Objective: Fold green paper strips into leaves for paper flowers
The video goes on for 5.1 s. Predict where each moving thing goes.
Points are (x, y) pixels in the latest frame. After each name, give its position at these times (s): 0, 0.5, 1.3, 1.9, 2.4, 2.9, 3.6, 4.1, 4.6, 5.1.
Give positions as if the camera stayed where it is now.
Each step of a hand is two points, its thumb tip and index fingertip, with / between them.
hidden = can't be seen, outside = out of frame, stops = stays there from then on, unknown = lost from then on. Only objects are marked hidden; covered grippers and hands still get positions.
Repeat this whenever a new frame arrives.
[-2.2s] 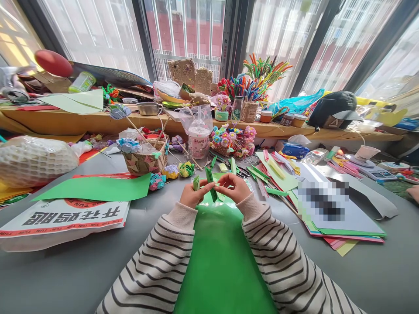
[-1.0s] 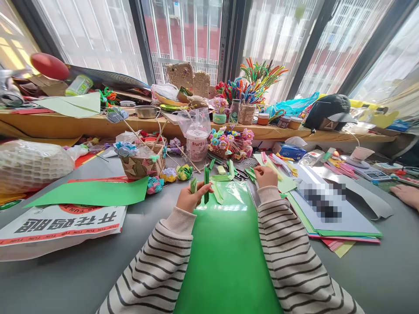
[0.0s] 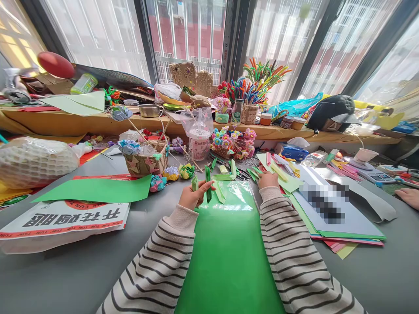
folded dark green paper strip: (254, 174) (240, 179) (229, 192) (217, 182) (215, 182) (215, 182) (214, 183) stops
left hand: (212, 182)/(214, 184) (210, 182)/(213, 185) (211, 182)/(213, 184) (212, 184)/(214, 183) (213, 185)/(213, 181) (214, 184)/(214, 184) (214, 187)/(213, 194) (215, 187)/(213, 197) (214, 188)/(209, 199) (212, 187)/(209, 198)
right hand: (263, 179)/(257, 177) (246, 185)/(242, 184) (235, 196)/(236, 193) (220, 185)/(220, 188) (216, 185)/(217, 185) (216, 184)/(217, 184) (217, 180)/(219, 185) (217, 179)/(216, 181) (217, 183)/(216, 183) (215, 183)/(215, 183)

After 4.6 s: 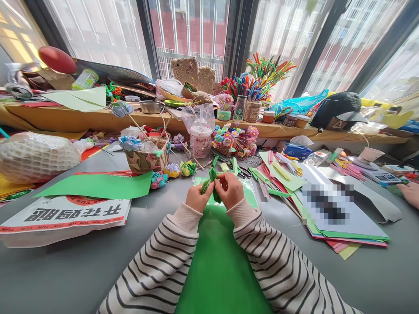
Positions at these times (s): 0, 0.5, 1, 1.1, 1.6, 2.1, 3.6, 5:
bunch of folded green paper strips: (209, 184) (209, 183) (206, 182) (206, 182) (203, 180) (201, 180) (208, 185) (205, 183)
left hand: (215, 186)/(209, 197) (213, 185)/(210, 195) (210, 181)/(209, 188) (210, 182)/(209, 186) (207, 180)/(205, 187) (202, 178)/(201, 183) (216, 184)/(216, 187) (215, 180)/(213, 186)
right hand: (218, 180)/(217, 180) (216, 180)/(216, 181) (214, 185)/(214, 185) (214, 185)/(213, 185) (212, 189)/(210, 183) (212, 190)/(206, 180) (214, 184)/(217, 189) (211, 190)/(210, 193)

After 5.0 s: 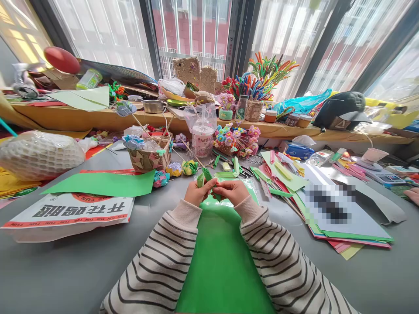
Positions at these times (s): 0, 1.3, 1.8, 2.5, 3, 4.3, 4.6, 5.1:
bunch of folded green paper strips: (208, 181) (204, 185) (205, 186) (207, 188) (211, 190) (202, 185) (200, 187) (208, 187)
folded dark green paper strip: hidden (223, 173) (223, 173) (226, 169) (229, 167) (211, 188) (215, 186) (215, 186)
left hand: (217, 179)/(215, 185) (206, 171)/(212, 174) (209, 174)/(210, 181) (213, 177)/(214, 185) (218, 181)/(219, 190) (203, 171)/(205, 178) (199, 169)/(206, 174) (202, 171)/(211, 168)
right hand: (213, 189)/(212, 191) (221, 180)/(219, 182) (220, 180)/(219, 182) (223, 177)/(222, 178) (226, 176)/(222, 174) (211, 194)/(211, 201) (214, 190)/(213, 195) (213, 190)/(214, 186)

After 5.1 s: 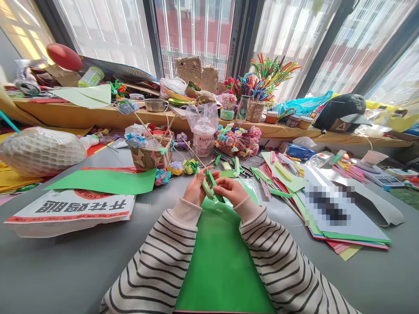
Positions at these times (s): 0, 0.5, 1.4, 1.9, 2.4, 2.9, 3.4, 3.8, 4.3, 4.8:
bunch of folded green paper strips: (209, 186) (212, 184) (210, 181) (210, 181) (209, 180) (209, 179) (207, 179) stops
left hand: (203, 170)/(211, 168) (213, 175)/(218, 178) (217, 177)/(219, 176) (215, 178)/(219, 175) (215, 178)/(217, 174) (219, 179)/(217, 176) (215, 176)/(213, 176) (216, 177)/(214, 176) (206, 173)/(206, 173) (211, 176)/(209, 173)
right hand: (214, 189)/(215, 186) (213, 189)/(217, 191) (212, 190)/(209, 186) (213, 191)/(209, 190) (213, 190)/(211, 191) (217, 186)/(214, 187) (214, 187)/(213, 183) (217, 185)/(214, 183) (215, 186)/(215, 177) (220, 183)/(217, 180)

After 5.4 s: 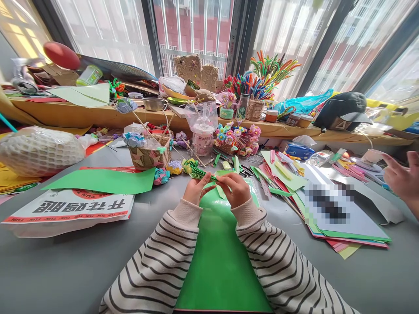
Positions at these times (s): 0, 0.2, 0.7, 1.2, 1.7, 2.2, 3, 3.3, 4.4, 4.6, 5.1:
bunch of folded green paper strips: (205, 175) (204, 175) (204, 176) (210, 176) (210, 178) (219, 190) (223, 179) (224, 179) (221, 176) stops
left hand: (211, 173)/(212, 176) (210, 171)/(211, 179) (211, 174)/(210, 177) (217, 180)/(219, 180) (213, 177)/(219, 185) (221, 193)/(221, 206) (222, 185)/(225, 190) (223, 186)/(227, 193) (219, 185)/(220, 175) (217, 182)/(218, 174) (216, 183)/(219, 179)
right hand: (220, 181)/(215, 180) (218, 184)/(212, 182) (215, 185)/(215, 184) (218, 188)/(216, 190) (223, 182)/(220, 184) (226, 185)/(219, 175) (225, 179)/(226, 176) (226, 179)/(224, 174) (225, 175)/(224, 175) (225, 178)/(226, 172) (225, 178)/(227, 176)

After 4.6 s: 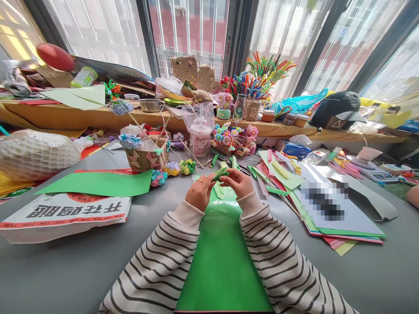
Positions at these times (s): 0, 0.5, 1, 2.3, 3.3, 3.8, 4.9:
bunch of folded green paper strips: (219, 174) (218, 175) (218, 175) (218, 178) (215, 178) (216, 178) (215, 182)
left hand: (214, 183)/(215, 174) (214, 183)/(216, 179) (213, 181)/(214, 181) (213, 183)/(212, 181) (203, 177)/(206, 175) (203, 177)/(205, 175) (211, 186)/(209, 182)
right hand: (222, 179)/(224, 172) (222, 179)/(224, 176) (221, 178)/(223, 176) (225, 179)/(223, 176) (230, 178)/(230, 176) (230, 177)/(230, 175) (222, 190)/(219, 180)

